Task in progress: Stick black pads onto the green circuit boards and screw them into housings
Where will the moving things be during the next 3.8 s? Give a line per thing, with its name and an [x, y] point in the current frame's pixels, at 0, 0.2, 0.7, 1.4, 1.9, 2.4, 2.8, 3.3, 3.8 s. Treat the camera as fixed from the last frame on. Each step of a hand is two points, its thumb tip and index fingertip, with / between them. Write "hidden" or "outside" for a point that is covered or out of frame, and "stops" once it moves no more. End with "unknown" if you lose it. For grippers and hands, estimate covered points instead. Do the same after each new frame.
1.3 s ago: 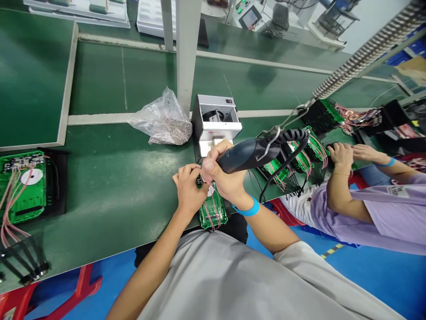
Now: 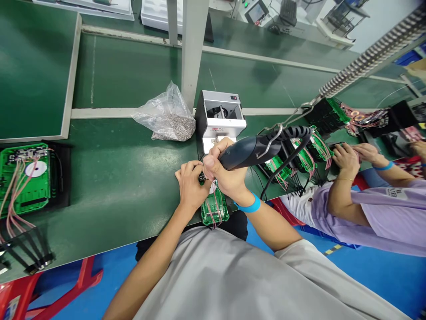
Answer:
black electric screwdriver: [241, 153] [241, 152] [258, 150] [254, 163] stops
green circuit board in black housing: [214, 203] [214, 202] [213, 201] [213, 198] [208, 201] [195, 209] [42, 192] outside [2, 175]
green circuit board in black housing: [277, 171] [277, 171] [277, 171] [277, 171] [277, 171] [277, 171] [277, 171] [277, 171] [271, 160]
left hand: [207, 176]/[206, 169] [208, 177]/[207, 172] [209, 177]/[207, 171] [206, 207]/[192, 187] [205, 194]/[192, 175] [190, 197]/[174, 178] [26, 181]/outside outside [115, 184]/[85, 145]
right hand: [201, 160]/[213, 157] [201, 161]/[213, 159] [226, 150]/[230, 149] [227, 196]/[229, 178] [219, 210]/[219, 186] [211, 215]/[209, 193] [197, 210]/[191, 197] [208, 226]/[199, 221] [289, 158]/[283, 150]

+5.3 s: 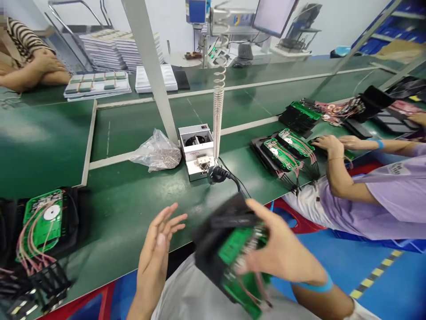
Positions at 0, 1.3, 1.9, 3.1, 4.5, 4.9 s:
green circuit board in black housing: [238, 253] [207, 209] stops
left hand: [163, 231]/[170, 208] [198, 195]/[195, 184] [195, 196]/[197, 186] [196, 196]/[201, 191] [195, 197]/[199, 191] [195, 195]/[197, 185]
right hand: [222, 257]/[220, 208] [209, 194]/[209, 183] [210, 192]/[208, 187] [209, 192]/[208, 183] [210, 193]/[205, 188] [209, 193]/[210, 186]

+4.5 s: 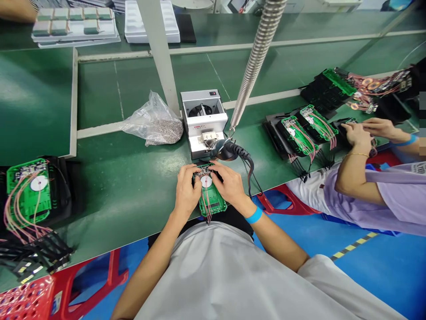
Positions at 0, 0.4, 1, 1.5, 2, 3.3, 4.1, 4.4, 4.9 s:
black electric screwdriver: [228, 150] [228, 150] [225, 150] [264, 99] [234, 91] [227, 129] [226, 128] [223, 130] [223, 131]
left hand: [197, 177]/[201, 171] [197, 175]/[199, 165] [203, 170]/[198, 168] stops
right hand: [213, 174]/[208, 168] [212, 174]/[213, 166] [208, 160]/[218, 142] [227, 106]/[242, 110] [206, 100]/[221, 107] [207, 139]/[221, 139] [206, 139]/[219, 140] [204, 143]/[218, 144] [204, 143]/[218, 142]

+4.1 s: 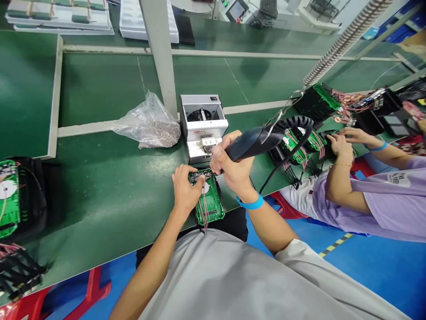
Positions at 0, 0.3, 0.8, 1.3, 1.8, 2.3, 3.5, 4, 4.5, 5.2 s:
black electric screwdriver: [248, 144] [246, 147] [241, 147] [253, 113] [244, 137] [224, 148] [223, 151] [217, 145] [239, 152] [225, 161]
left hand: [202, 176]/[196, 174] [201, 176]/[196, 174] [201, 176]/[196, 174] [200, 177]/[196, 174] [200, 177]/[195, 174] [199, 178]/[197, 175] [200, 176]/[196, 174] [199, 178]/[195, 176] [194, 197]/[177, 179] [204, 207]/[185, 182]
right hand: [212, 148]/[223, 149] [208, 152]/[220, 153] [209, 152]/[221, 151] [211, 110]/[223, 118] [194, 144]/[212, 142] [181, 162]/[197, 154] [176, 162]/[197, 159] [181, 161]/[196, 156] [220, 162]/[235, 142] [213, 208]/[214, 186]

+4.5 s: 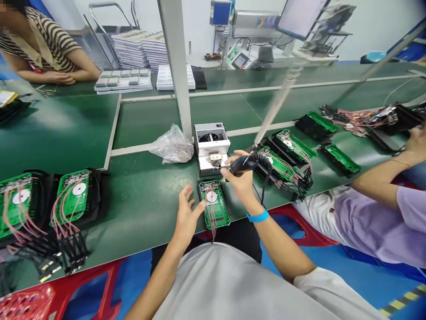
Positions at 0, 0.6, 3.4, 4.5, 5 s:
black electric screwdriver: [242, 164] [232, 174] stops
green circuit board in black housing: [214, 204] [214, 209] [92, 179] stops
green circuit board in black housing: [276, 166] hidden [306, 227] [213, 208] [215, 209]
left hand: [204, 200]/[191, 186] [212, 209]/[197, 190] [178, 214]/[185, 205] [205, 191]/[202, 178] [209, 186]/[209, 182]
right hand: [222, 169]/[235, 155] [221, 213]/[223, 197] [304, 219]/[293, 182] [218, 191]/[216, 180] [216, 188]/[217, 185]

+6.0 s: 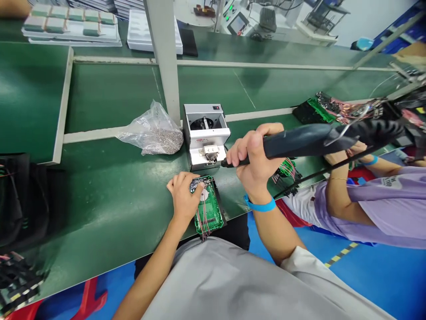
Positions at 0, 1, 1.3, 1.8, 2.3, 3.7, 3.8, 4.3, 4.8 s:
black electric screwdriver: [290, 144] [255, 156] [248, 157] [249, 157] [249, 157] [258, 125] [258, 125] [221, 156] [211, 162]
right hand: [248, 135]/[256, 138] [218, 158]/[229, 157] [215, 157]/[225, 157] [216, 159]/[226, 158] [214, 159]/[226, 159] [219, 121]/[228, 129] [215, 124]/[226, 132] [187, 165]/[202, 160] [181, 171]/[198, 165]

